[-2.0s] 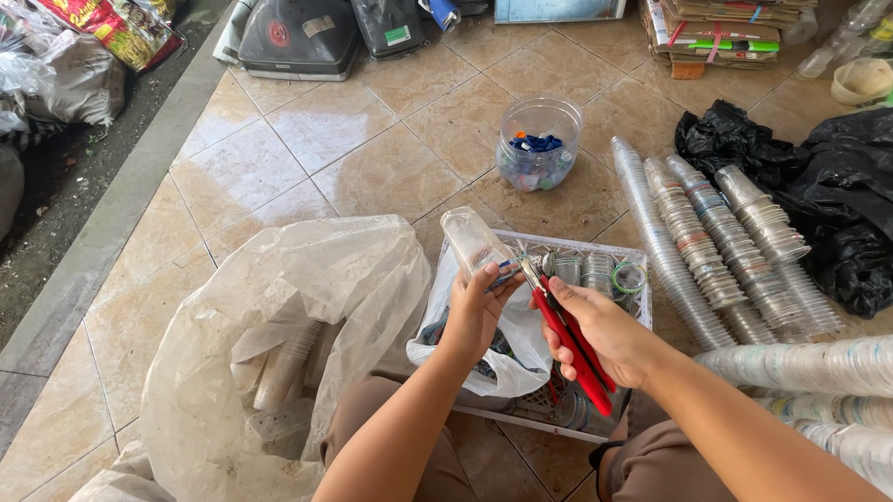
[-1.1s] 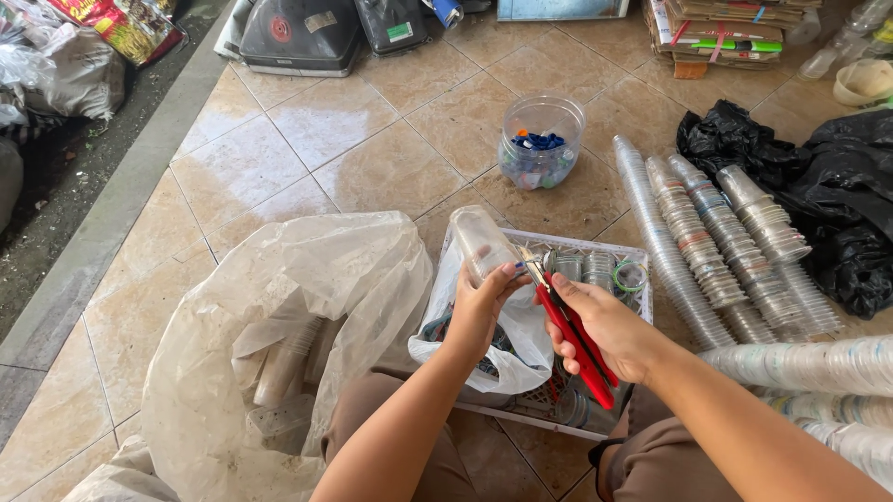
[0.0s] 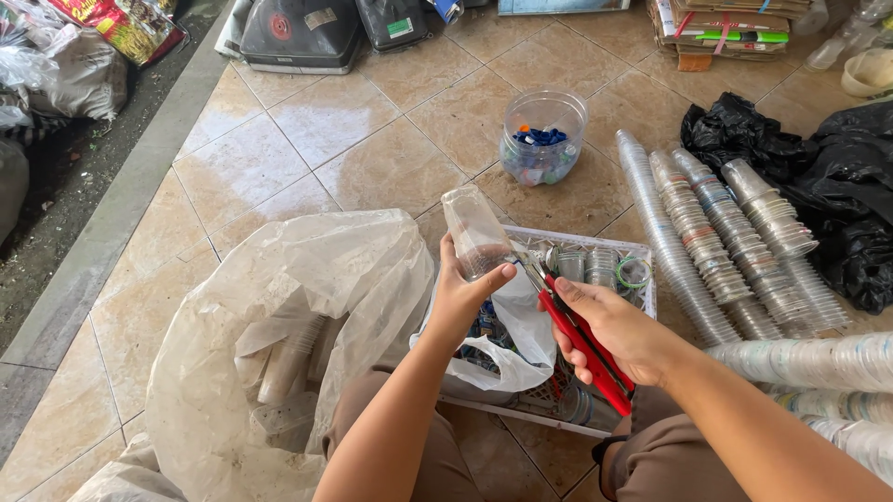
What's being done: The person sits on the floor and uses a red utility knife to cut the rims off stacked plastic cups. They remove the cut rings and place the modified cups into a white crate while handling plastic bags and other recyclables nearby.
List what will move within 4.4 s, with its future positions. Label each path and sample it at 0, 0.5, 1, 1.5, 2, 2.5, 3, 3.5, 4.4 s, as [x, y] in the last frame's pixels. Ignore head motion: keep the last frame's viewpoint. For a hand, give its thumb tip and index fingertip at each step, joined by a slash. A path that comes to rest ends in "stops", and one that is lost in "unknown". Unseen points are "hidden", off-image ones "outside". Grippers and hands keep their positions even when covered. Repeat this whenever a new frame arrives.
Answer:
red utility knife: [578, 335] [569, 334] [581, 300] [573, 295] [576, 307] [577, 331] [572, 331] [574, 339] [567, 337]
clear plastic cup with blue rim: [477, 231] [483, 234] [488, 246] [512, 253] [510, 251] [484, 238] [472, 234] [469, 233] [479, 237]
left hand: [513, 269]/[468, 224] [510, 275]/[461, 220] [524, 309]/[464, 219] [527, 305]/[489, 234] [510, 266]/[503, 250] [502, 264]/[469, 235] [511, 276]/[450, 227] [508, 274]/[447, 225] [502, 266]/[462, 226]
right hand: [559, 273]/[548, 309] [557, 281]/[540, 309] [553, 293]/[551, 272] [539, 307]/[548, 302] [551, 299]/[552, 275] [558, 281]/[540, 292] [557, 283]/[534, 295] [556, 288]/[534, 300] [549, 286]/[531, 309]

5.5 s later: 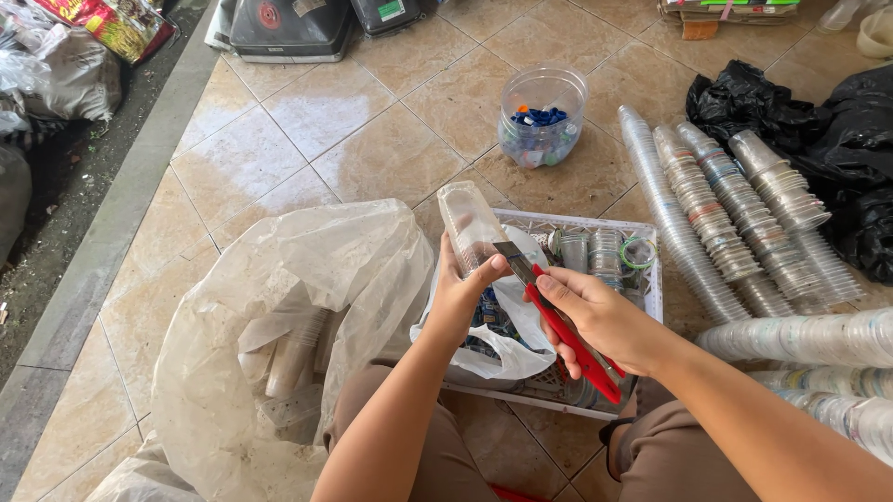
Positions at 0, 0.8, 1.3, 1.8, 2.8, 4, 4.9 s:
red utility knife: [561, 325] [574, 321] [574, 325] [575, 325] [569, 323] [580, 322] [573, 327]
left hand: [500, 255]/[467, 214] [486, 256]/[478, 220] [495, 261]/[472, 213] [492, 253]/[458, 222] [499, 246]/[460, 230] [482, 250]/[446, 216] [479, 244]/[465, 221]
right hand: [543, 277]/[525, 300] [554, 264]/[537, 294] [550, 268]/[531, 293] [553, 270]/[534, 295] [547, 268]/[531, 295] [557, 263]/[536, 286] [550, 266]/[534, 297]

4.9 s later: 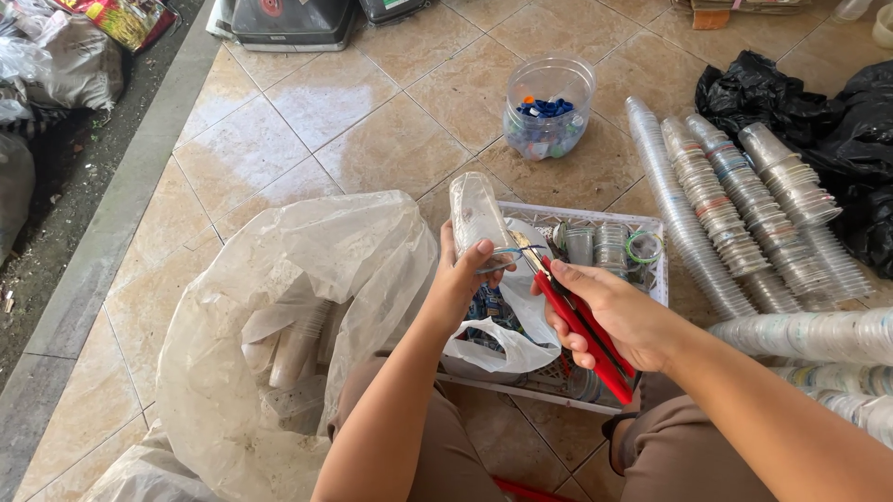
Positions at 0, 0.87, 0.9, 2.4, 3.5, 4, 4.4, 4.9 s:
red utility knife: [578, 321] [576, 323] [577, 324] [500, 272] [554, 252] [597, 247] [593, 251] [602, 253]
clear plastic cup with blue rim: [479, 219] [477, 217] [475, 216] [436, 244] [504, 259] [541, 255] [539, 256] [531, 250]
left hand: [483, 237]/[469, 213] [488, 239]/[480, 216] [489, 240]/[479, 215] [454, 269]/[428, 247] [463, 240]/[494, 250] [513, 269]/[513, 262] [508, 268]/[508, 262] [499, 266]/[497, 258]
right hand: [555, 259]/[538, 290] [558, 257]/[544, 294] [558, 257]/[545, 294] [480, 282]/[481, 280] [525, 260]/[528, 255] [569, 248]/[571, 250] [567, 251]/[568, 252] [570, 229]/[573, 231]

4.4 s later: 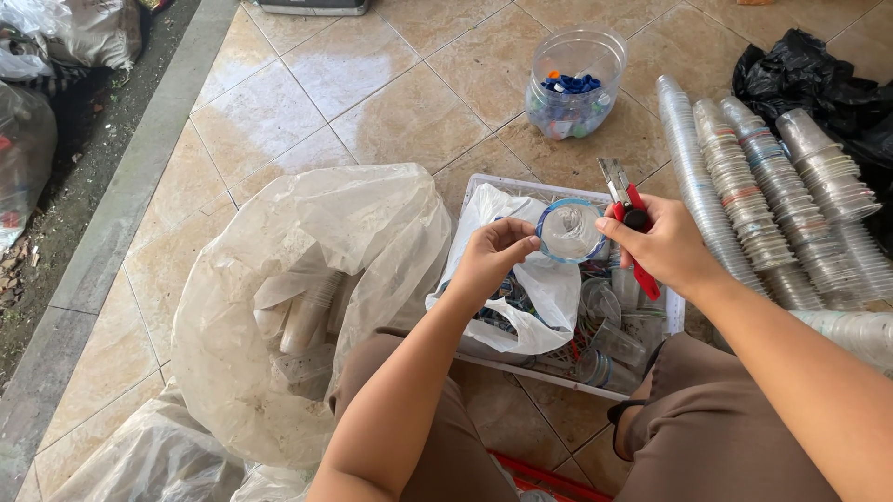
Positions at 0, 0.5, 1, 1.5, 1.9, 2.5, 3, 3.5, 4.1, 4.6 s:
red utility knife: [631, 227] [640, 230] [740, 264] outside outside outside outside [807, 371] [776, 371] [769, 364]
clear plastic cup with blue rim: [571, 230] [563, 224] [608, 241] outside outside outside outside stops
left hand: [537, 241]/[537, 235] [529, 238]/[527, 230] [552, 232]/[556, 227] [557, 206]/[584, 204] [540, 212]/[558, 207] [529, 215]/[543, 210] [535, 227]/[547, 221] [616, 355]/[611, 329] [572, 370]/[570, 347] [564, 366]/[563, 354]
right hand: [603, 226]/[604, 227] [608, 203]/[610, 206] [723, 231]/[702, 240] outside outside outside outside [814, 324]/[792, 293] [781, 327]/[764, 296] [778, 319]/[781, 304]

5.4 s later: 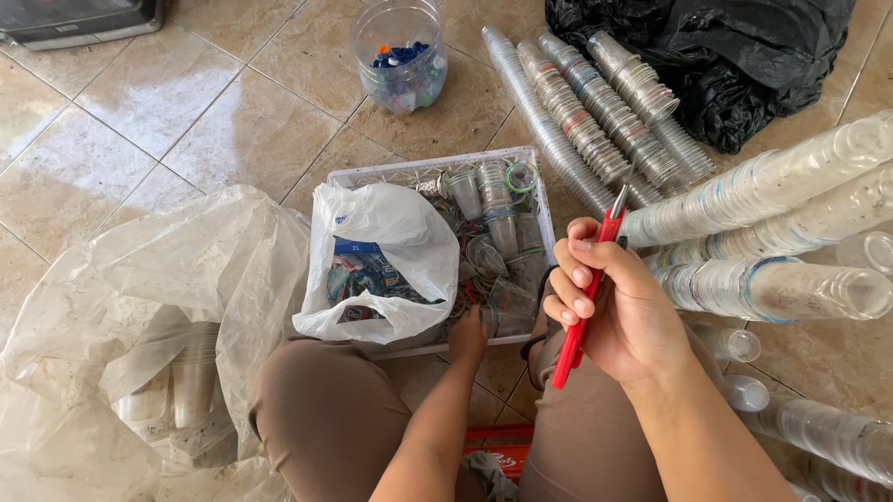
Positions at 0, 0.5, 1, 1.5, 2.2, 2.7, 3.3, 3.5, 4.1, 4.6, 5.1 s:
red utility knife: [589, 290] [585, 290] [598, 301] [646, 298] [584, 304] [572, 288] [593, 306] [587, 301] outside outside [625, 192]
plain clear plastic cup: hidden hidden [489, 262] [509, 219] [496, 342] [505, 316] [473, 303] [481, 298] [880, 126] [836, 161] [828, 166]
left hand: [482, 326]/[478, 315] [482, 324]/[481, 330] [480, 293]/[476, 283] [458, 247]/[449, 229] [458, 281]/[462, 287] [552, 385]/[521, 257] [473, 387]/[417, 253] [475, 392]/[410, 245] [406, 310]/[352, 221] [426, 280]/[379, 210] [505, 283]/[487, 233]
right hand: [583, 245]/[578, 233] [567, 248]/[568, 236] [582, 252]/[582, 240] [637, 254]/[625, 241] [552, 296]/[535, 262] [545, 299]/[542, 276] [546, 282]/[544, 255] [561, 267]/[548, 249] outside [843, 141]/outside [633, 160]/[612, 137]

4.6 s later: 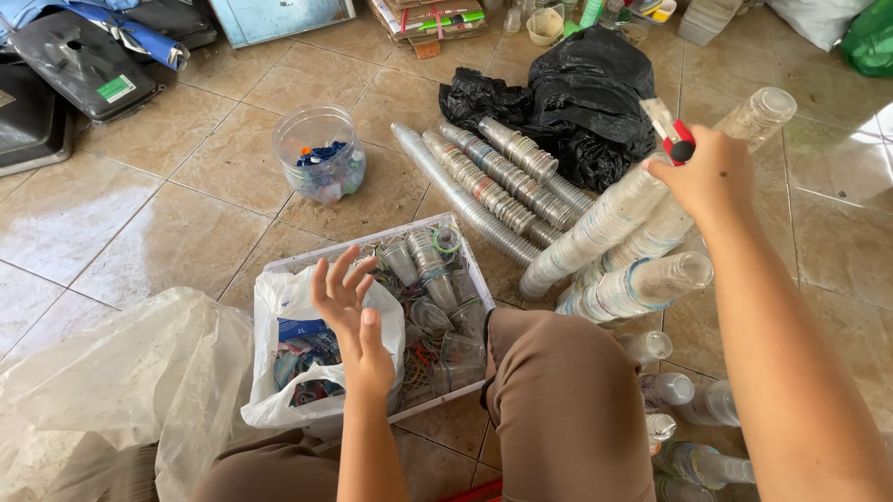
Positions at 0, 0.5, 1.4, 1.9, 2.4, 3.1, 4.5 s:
red utility knife: [673, 135] [510, 220] [490, 238] [489, 238] [471, 254] [412, 280] [401, 280]
clear plastic cup with blue lid remnant: hidden hidden hidden [438, 318] [405, 280] [356, 305] [347, 334]
left hand: [372, 304]/[327, 258] [447, 321]/[424, 281] [438, 376]/[440, 369] [432, 332]/[426, 313] [400, 308]/[417, 299] [318, 328]/[320, 312] [327, 321]/[330, 315]
right hand: [646, 170]/[673, 154] [507, 196]/[493, 184] [475, 217]/[473, 209] [473, 220]/[470, 212] [443, 267]/[441, 254] [383, 291]/[385, 279] [384, 297]/[393, 280]

